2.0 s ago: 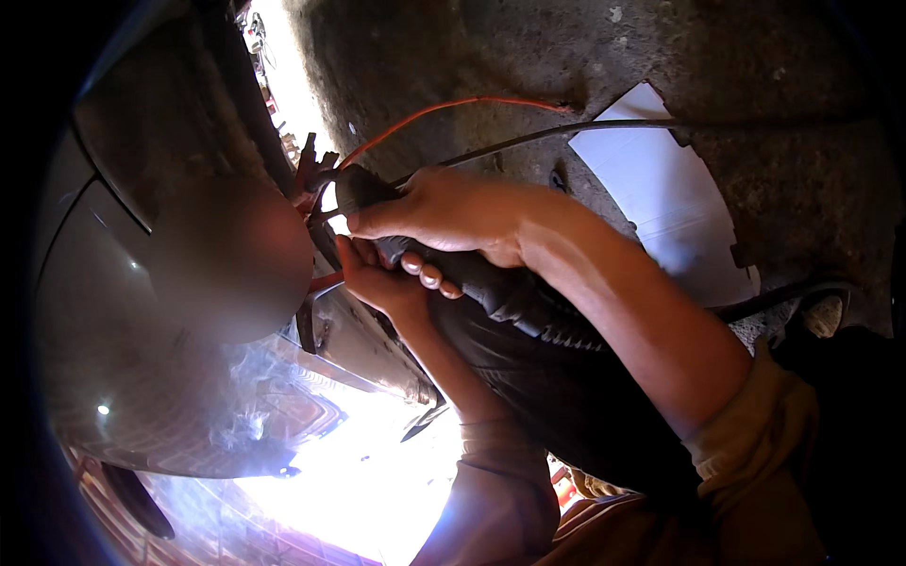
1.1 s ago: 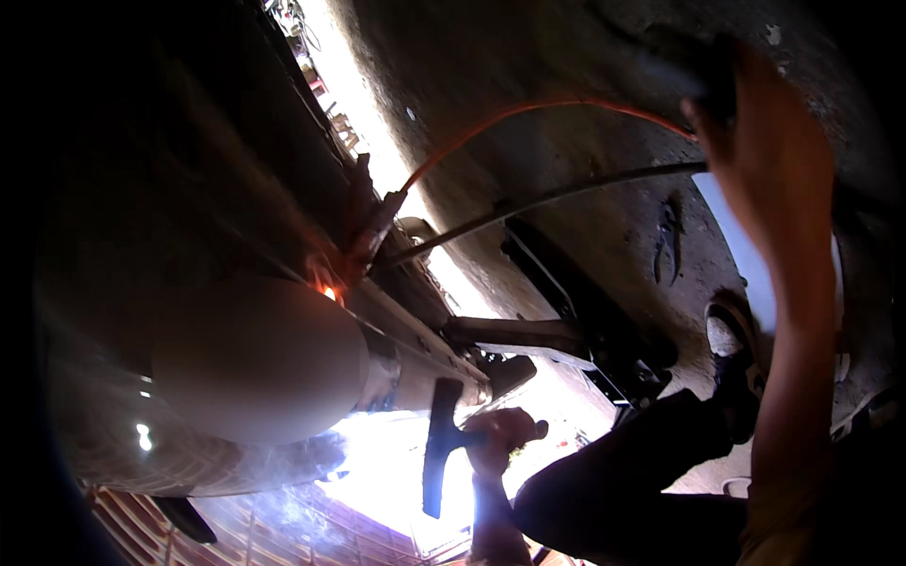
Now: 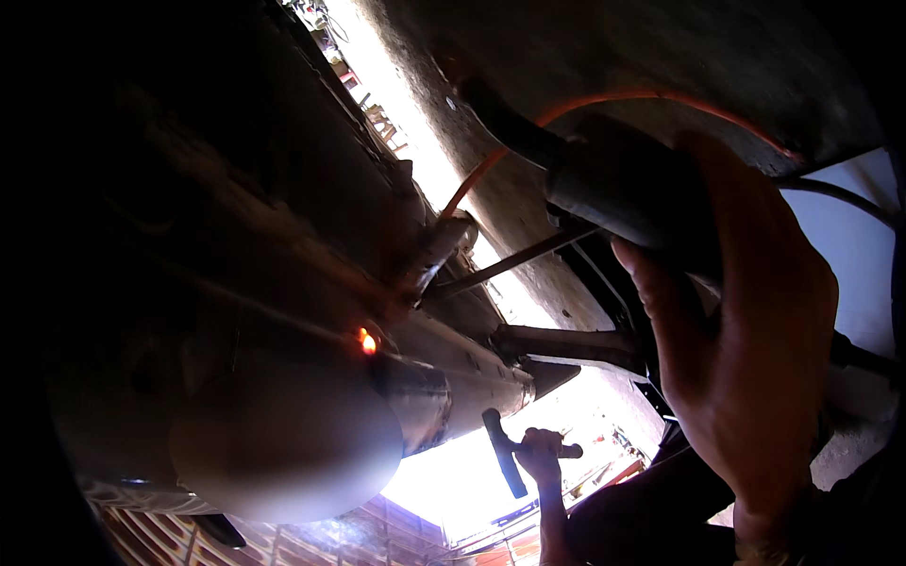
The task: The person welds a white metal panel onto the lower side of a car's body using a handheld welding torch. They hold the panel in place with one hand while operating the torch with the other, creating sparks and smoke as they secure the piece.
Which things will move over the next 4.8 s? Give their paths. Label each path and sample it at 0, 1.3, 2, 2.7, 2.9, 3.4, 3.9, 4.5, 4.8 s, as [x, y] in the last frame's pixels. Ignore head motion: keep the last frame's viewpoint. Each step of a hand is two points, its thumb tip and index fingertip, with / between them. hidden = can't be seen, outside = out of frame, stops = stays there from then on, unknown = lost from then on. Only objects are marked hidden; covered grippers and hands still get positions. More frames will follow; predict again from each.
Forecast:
black welding torch with copper nozzle: [630, 184] [563, 339] [653, 380] [747, 405] [727, 400] [646, 462] [597, 511] [605, 524] [607, 516]
pointed hammer with black grip: [527, 450] [550, 460] [572, 402] [542, 549] [566, 531] [542, 496] [525, 496] [506, 546] outside
left hand: [531, 432]/[541, 452] [558, 440]/[555, 431] [585, 393]/[581, 403] [521, 434]/[557, 442] [508, 414]/[562, 432] [505, 411]/[558, 425] [500, 422]/[556, 427] [485, 458]/[548, 452] [470, 490]/[537, 472]
right hand: [635, 245]/[673, 137] [566, 408]/[617, 290] [636, 466]/[664, 420] [671, 517]/[712, 464] [654, 509]/[699, 446] [600, 529]/[618, 506] [563, 563]/[595, 535] [575, 557]/[614, 541] [561, 552]/[611, 526]

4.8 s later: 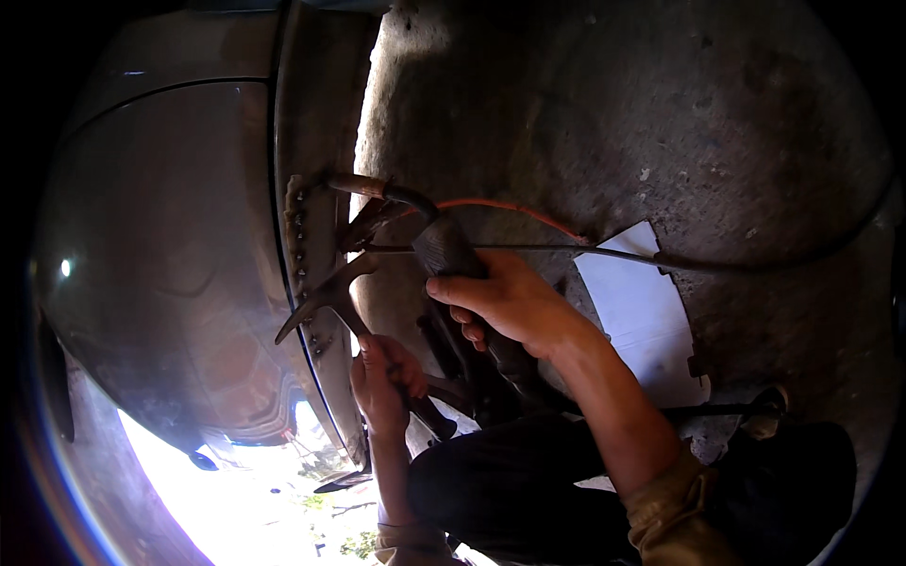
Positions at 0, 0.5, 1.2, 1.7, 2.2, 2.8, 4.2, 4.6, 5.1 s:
black welding torch with copper nozzle: [452, 253] [463, 246] [600, 205] [529, 238] [512, 223] [498, 201] [479, 200] stops
pointed hammer with black grip: [371, 344] [353, 343] [511, 393] stops
white notched panel: [640, 314] [640, 314] [640, 314] [645, 363] [586, 360] [306, 326] [323, 305] [322, 305] [316, 309]
left hand: [356, 340]/[395, 356] [332, 327]/[385, 341] [596, 325]/[578, 321] [635, 322]/[591, 302] [559, 374]/[560, 367] [288, 382]/[288, 358] [310, 326]/[327, 312] [303, 331]/[322, 316] [292, 354]/[309, 338]
right hand: [429, 288]/[450, 299] [440, 283]/[465, 288] [575, 239]/[597, 239] [506, 273]/[530, 254] [518, 250]/[538, 226] [474, 239]/[515, 247] [461, 236]/[496, 248] [457, 240]/[501, 248] [457, 238]/[506, 251]

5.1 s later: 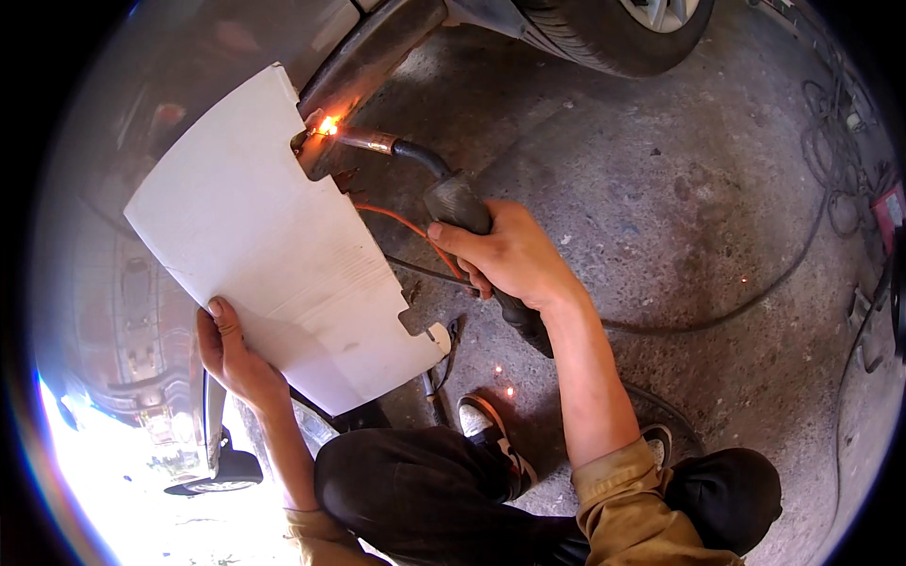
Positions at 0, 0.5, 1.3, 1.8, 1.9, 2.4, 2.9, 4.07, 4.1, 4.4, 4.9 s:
white notched panel: [276, 248] [306, 244] [311, 239] [314, 240] [308, 238] [285, 245] [306, 240] [332, 236] [331, 235] [289, 237] [285, 238]
left hand: [210, 300]/[228, 291] [238, 280]/[257, 280] [246, 275]/[262, 275] [245, 269]/[265, 277] [235, 274]/[256, 272] [216, 290]/[236, 287] [238, 275]/[258, 272] [254, 263]/[273, 268] [254, 262]/[273, 266] [219, 282]/[243, 282] [218, 282]/[240, 279]

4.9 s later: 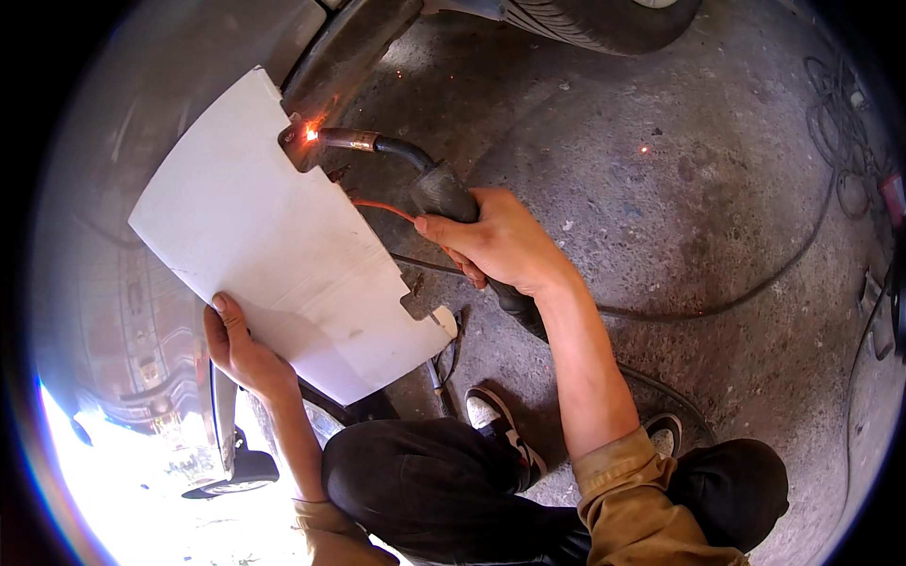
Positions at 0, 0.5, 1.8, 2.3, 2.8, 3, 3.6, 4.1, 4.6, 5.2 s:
white notched panel: [276, 245] [304, 238] [282, 247] [304, 243] [305, 243] [305, 243] [280, 249] [295, 247] [301, 246] [306, 246]
left hand: [213, 293]/[235, 288] [240, 277]/[256, 270] [214, 290]/[234, 286] [236, 276]/[255, 279] [242, 277]/[257, 276] [241, 278]/[258, 277] [215, 288]/[237, 292] [226, 279]/[247, 283] [237, 277]/[254, 275] [238, 278]/[259, 284]

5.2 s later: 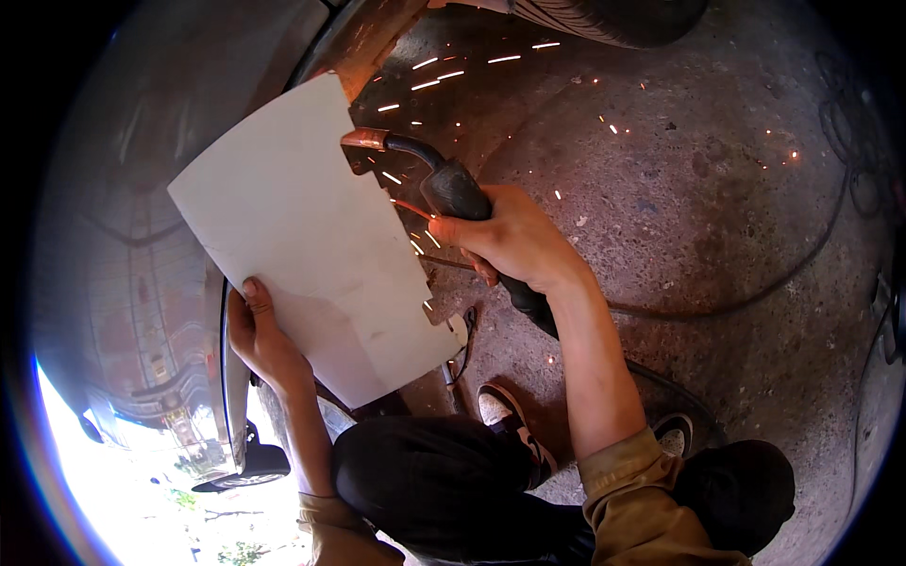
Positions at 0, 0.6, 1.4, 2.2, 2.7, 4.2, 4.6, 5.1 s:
black welding torch with copper nozzle: [457, 194] [458, 192] [460, 189] [455, 184] [450, 188] [473, 180] [459, 193] [445, 183]
white notched panel: [311, 243] [286, 245] [290, 244] [299, 240] [302, 243] [253, 293] [247, 343] [231, 321]
left hand: [243, 277]/[265, 282] [220, 291]/[242, 291] [223, 286]/[244, 289] [235, 275]/[256, 279] [238, 277]/[257, 275] [207, 331]/[210, 317] [200, 373]/[195, 360] [182, 350]/[181, 338]
right hand: [436, 230]/[455, 239] [433, 227]/[463, 243] [435, 224]/[463, 239] [429, 219]/[452, 235] [430, 224]/[454, 238] [432, 214]/[443, 223] [430, 232]/[442, 249] [409, 226]/[430, 245]

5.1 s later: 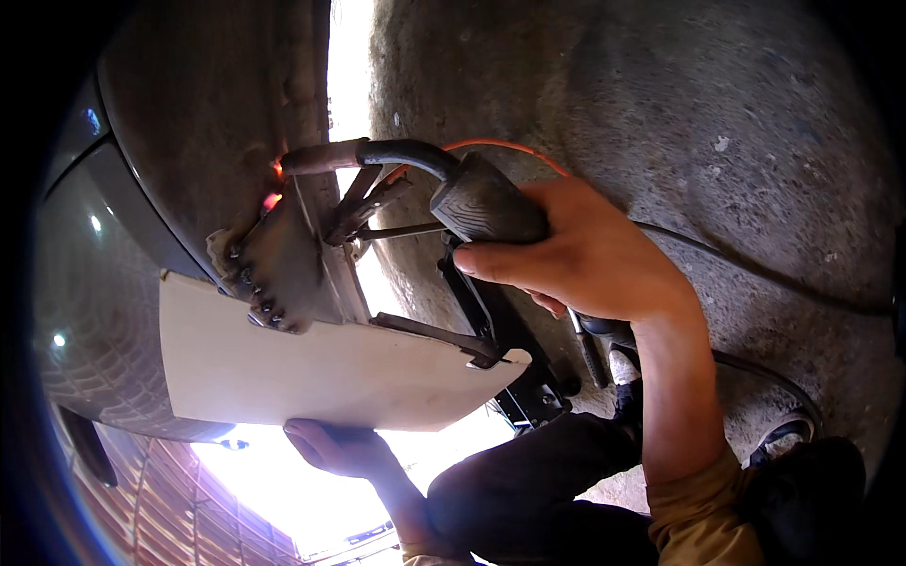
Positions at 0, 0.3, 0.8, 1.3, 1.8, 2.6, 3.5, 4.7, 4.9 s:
black welding torch with copper nozzle: [488, 202] [486, 214] [526, 164] [697, 182] stops
pointed hammer with black grip: [583, 338] [583, 338] [583, 338] [583, 338] [576, 325] [454, 300] [438, 297] [436, 292] [450, 296]
white notched panel: [323, 365] [325, 346] [327, 379] [326, 414] [352, 415] [327, 466] [322, 479] stops
left hand: [283, 426]/[283, 396] [285, 417]/[285, 386] [282, 438]/[289, 408] [291, 451]/[294, 429] [307, 440]/[302, 409] [276, 471]/[290, 449] [278, 460]/[284, 452] [288, 469]/[292, 445] [286, 480]/[287, 452]
right hand: [463, 264]/[507, 268] [462, 269]/[508, 276] [526, 187]/[552, 170] [547, 336]/[548, 324] [574, 359]/[580, 351] [418, 295]/[415, 326] [388, 263]/[373, 306] [387, 261]/[367, 298] [395, 262]/[382, 299]

